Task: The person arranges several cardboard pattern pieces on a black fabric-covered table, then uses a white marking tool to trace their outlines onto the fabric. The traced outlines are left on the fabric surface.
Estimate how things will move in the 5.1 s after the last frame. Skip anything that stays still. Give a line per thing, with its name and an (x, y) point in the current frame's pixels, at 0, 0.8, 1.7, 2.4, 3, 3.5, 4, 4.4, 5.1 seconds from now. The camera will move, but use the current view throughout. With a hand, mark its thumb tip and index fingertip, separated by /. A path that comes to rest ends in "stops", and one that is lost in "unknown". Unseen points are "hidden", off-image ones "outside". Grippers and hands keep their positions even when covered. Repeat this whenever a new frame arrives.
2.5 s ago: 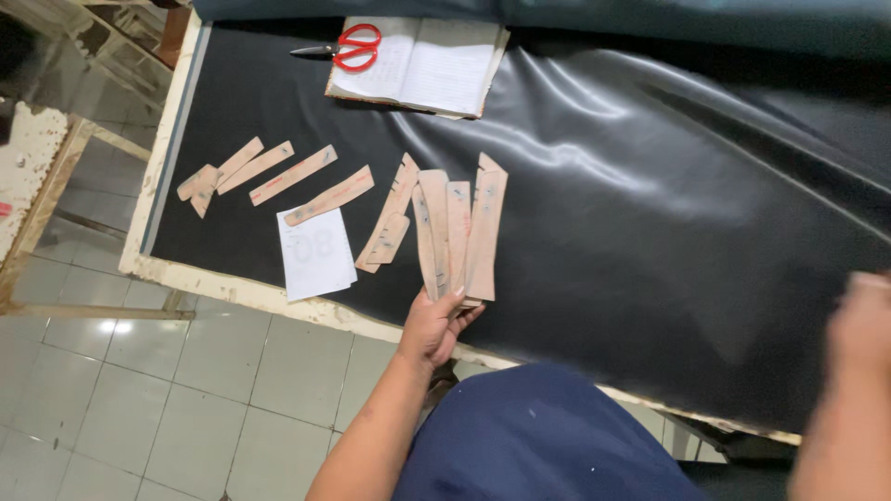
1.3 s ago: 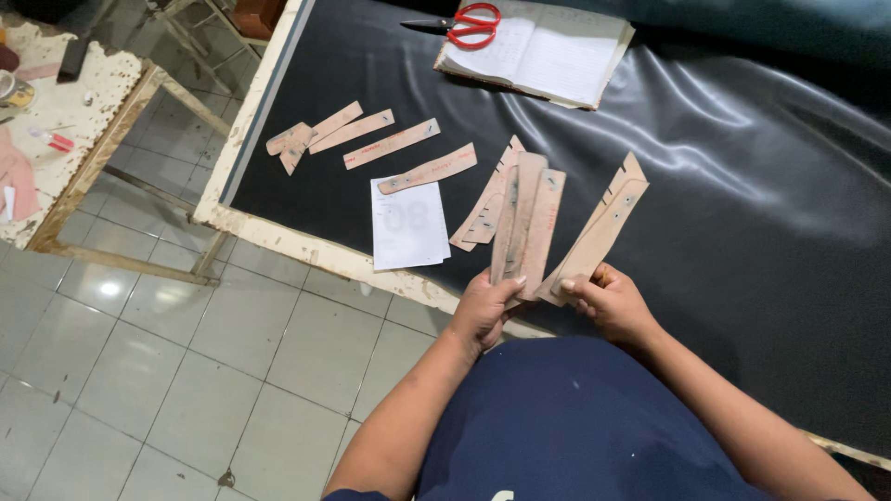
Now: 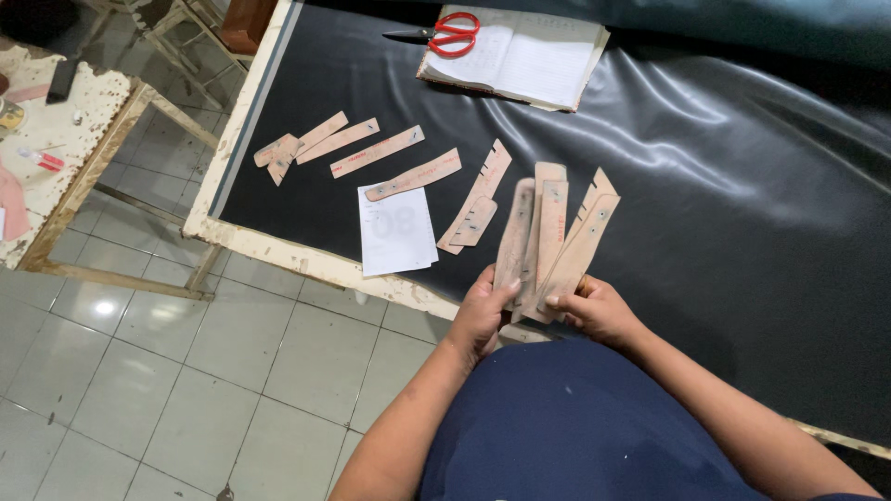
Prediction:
wide curved notched cardboard pattern: (517, 239) (524, 236) (538, 220) (504, 215) (539, 226) (487, 220) (462, 229) (495, 234) (615, 200)
bunch of long cardboard patterns: (571, 242) (570, 237) (587, 232) (580, 233) (569, 235) (578, 219) (581, 182) stops
left hand: (516, 283)/(523, 266) (516, 283)/(517, 264) (514, 282)/(517, 267) (499, 272)/(498, 261) (513, 285)/(518, 274) (477, 273)/(481, 263) (440, 281)/(444, 272) (437, 288)/(445, 279) (398, 255)/(369, 241)
right hand: (549, 295)/(545, 287) (550, 284)/(546, 273) (555, 279)/(556, 275) (563, 275)/(560, 271) (553, 276)/(547, 273) (565, 249)/(562, 244) (511, 270)/(512, 265) (485, 274)/(484, 273) (592, 237)/(605, 232)

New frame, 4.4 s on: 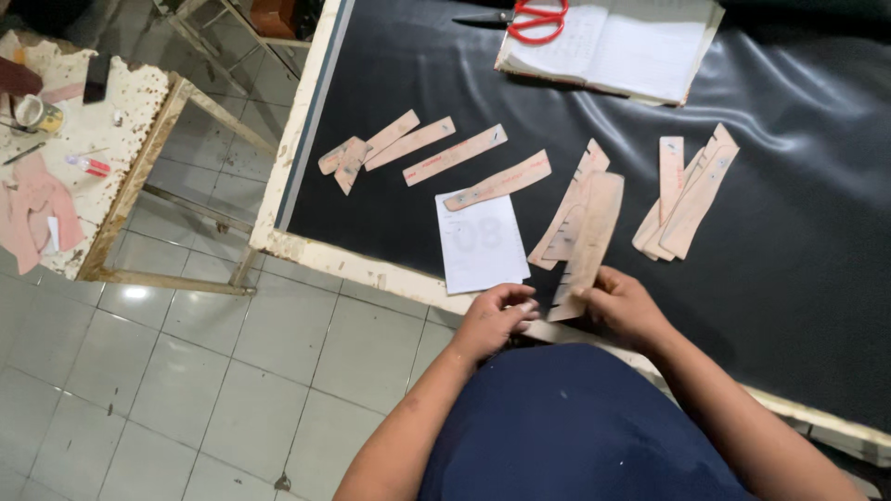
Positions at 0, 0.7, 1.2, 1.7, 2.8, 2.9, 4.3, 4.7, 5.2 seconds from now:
long notched cardboard pattern with red writing: (574, 199) (574, 199) (574, 199) (574, 199) (574, 203) (571, 206) (390, 191) (344, 182) (330, 178)
wide curved notched cardboard pattern: (590, 246) (727, 206) (776, 185) (775, 187) (775, 187) (775, 187) hidden hidden hidden
small overlapping cardboard patterns: (344, 161) (344, 161) (344, 161) (344, 161) (354, 163) (359, 164) (460, 181) stops
white folded paper: (482, 241) (485, 237) (488, 236) (489, 230) (431, 198) stops
thin marking pen: hidden hidden (807, 225) hidden hidden hidden (413, 227) (374, 215) (364, 213)
left hand: (526, 305)/(532, 294) (478, 267)/(445, 251) (455, 248)/(429, 230) (456, 251)/(430, 231) (360, 185)/(343, 147) (364, 183)/(353, 149) (321, 199)/(304, 174) (319, 212)/(317, 193) (312, 209)/(308, 194)
right hand: (580, 290)/(574, 287) (699, 248)/(709, 240) (759, 219)/(804, 204) (637, 244)/(656, 216) (553, 237)/(604, 242) (552, 237)/(599, 243) (398, 223)/(417, 215) (356, 211)/(376, 208) (344, 214)/(363, 199)

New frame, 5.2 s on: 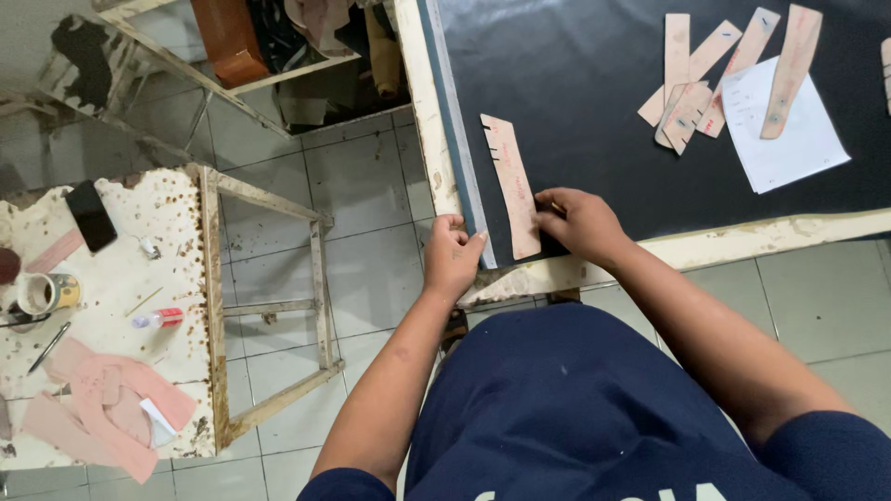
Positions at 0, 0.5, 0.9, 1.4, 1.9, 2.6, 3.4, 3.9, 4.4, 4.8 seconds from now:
thin marking pen: (557, 209) (550, 218) (548, 217) (550, 217) (551, 218) (549, 218) (548, 222) (532, 165) (509, 194) (499, 170)
left hand: (483, 235)/(460, 222) (484, 234)/(464, 212) (507, 238)/(500, 193) (507, 242)/(503, 200) (509, 242)/(503, 200) (508, 242)/(502, 201) (509, 242)/(511, 213) (523, 240)/(508, 207) (530, 240)/(517, 221) (525, 237)/(523, 220)
right hand: (536, 221)/(540, 195) (536, 243)/(532, 199) (536, 244)/(531, 197) (535, 246)/(530, 198) (537, 246)/(530, 198) (537, 246)/(530, 199) (537, 247)/(530, 199) (534, 172)/(532, 168) (502, 204)/(504, 200) (494, 173)/(500, 172)

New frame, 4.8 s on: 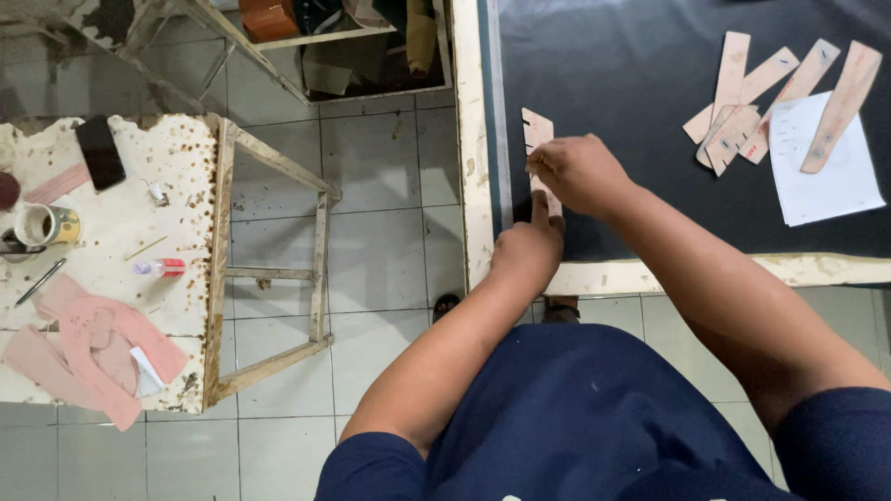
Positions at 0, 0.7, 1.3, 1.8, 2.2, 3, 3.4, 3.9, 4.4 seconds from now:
thin marking pen: (535, 164) (535, 135) (534, 113) (542, 115) (532, 103) (563, 116) (569, 173) (575, 256) (551, 260)
left hand: (548, 236)/(547, 219) (534, 230)/(544, 186) (537, 226)/(545, 188) (537, 227)/(545, 188) (531, 232)/(544, 189) (539, 232)/(547, 200) (542, 244)/(549, 191) stops
right hand: (529, 167)/(535, 167) (532, 137)/(534, 137) (528, 117)/(532, 115) (537, 115)/(537, 113) (525, 104)/(528, 104) (560, 112)/(560, 110) (568, 173)/(568, 169) (576, 261)/(576, 255) (557, 268)/(552, 258)

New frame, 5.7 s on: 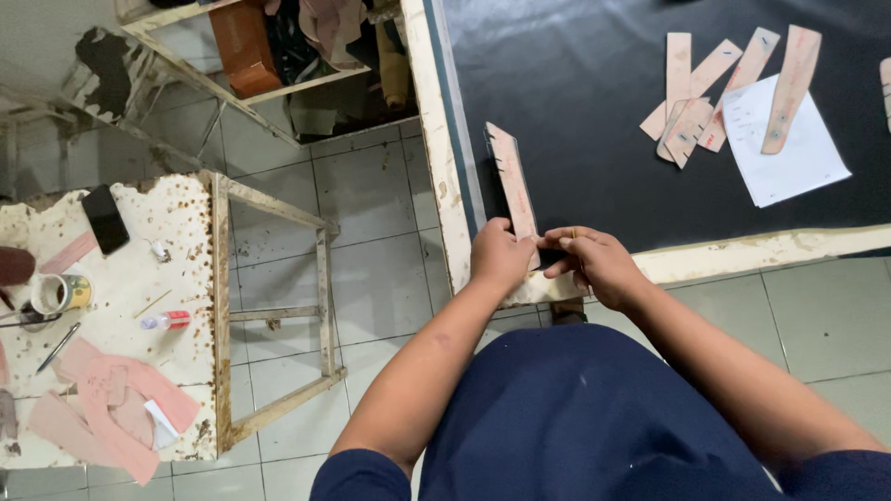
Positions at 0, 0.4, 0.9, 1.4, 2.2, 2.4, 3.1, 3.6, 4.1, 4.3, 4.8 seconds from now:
long notched cardboard pattern with red writing: (514, 192) (556, 226) (548, 189) stops
thin marking pen: (571, 234) (606, 247) (580, 224) (586, 233) (585, 232) (584, 232) (583, 233) (582, 206) (541, 195) (539, 184) (525, 114)
left hand: (528, 237)/(515, 227) (525, 212)/(531, 192) (546, 250)/(538, 202) (547, 248)/(539, 200) (545, 249)/(539, 199) (545, 249)/(538, 199) (545, 248)/(539, 198) (554, 245)/(549, 213) (566, 244)/(554, 217) (563, 243)/(553, 220) (547, 239)/(559, 217)
right hand: (571, 240)/(550, 237) (602, 238)/(588, 243) (570, 232)/(572, 218) (573, 248)/(569, 218) (572, 248)/(569, 218) (572, 248)/(569, 218) (573, 247)/(569, 218) (577, 211)/(574, 200) (536, 197)/(541, 195) (535, 188)/(539, 184) (519, 114)/(521, 112)

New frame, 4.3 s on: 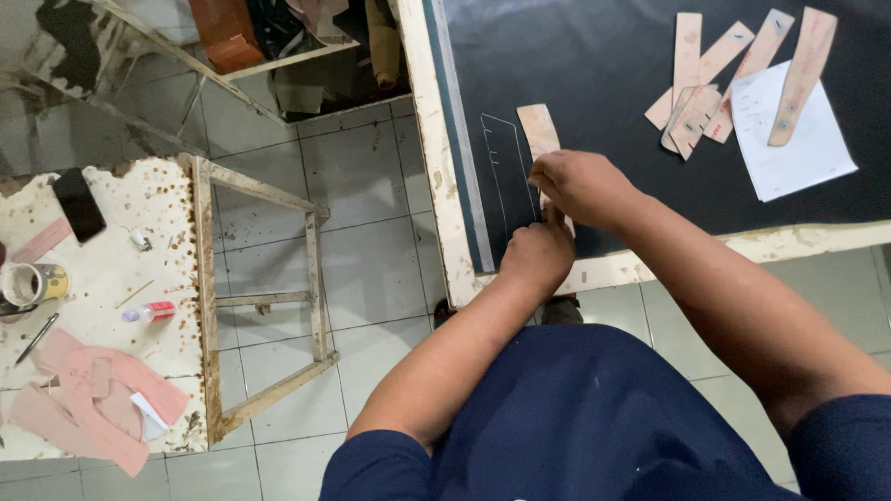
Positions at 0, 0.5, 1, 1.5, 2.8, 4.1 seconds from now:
thin marking pen: (537, 174) (524, 98) (548, 96) (574, 169) (564, 257) (555, 208)
left hand: (560, 234)/(551, 210) (545, 231)/(557, 208) (545, 232)/(559, 209) (546, 234)/(555, 210) (544, 216)/(551, 189) (537, 187)/(550, 186)
right hand: (533, 178)/(537, 174) (518, 98)/(520, 97) (543, 92)/(547, 89) (576, 169)/(576, 164) (564, 264)/(565, 257) (557, 210)/(559, 205)

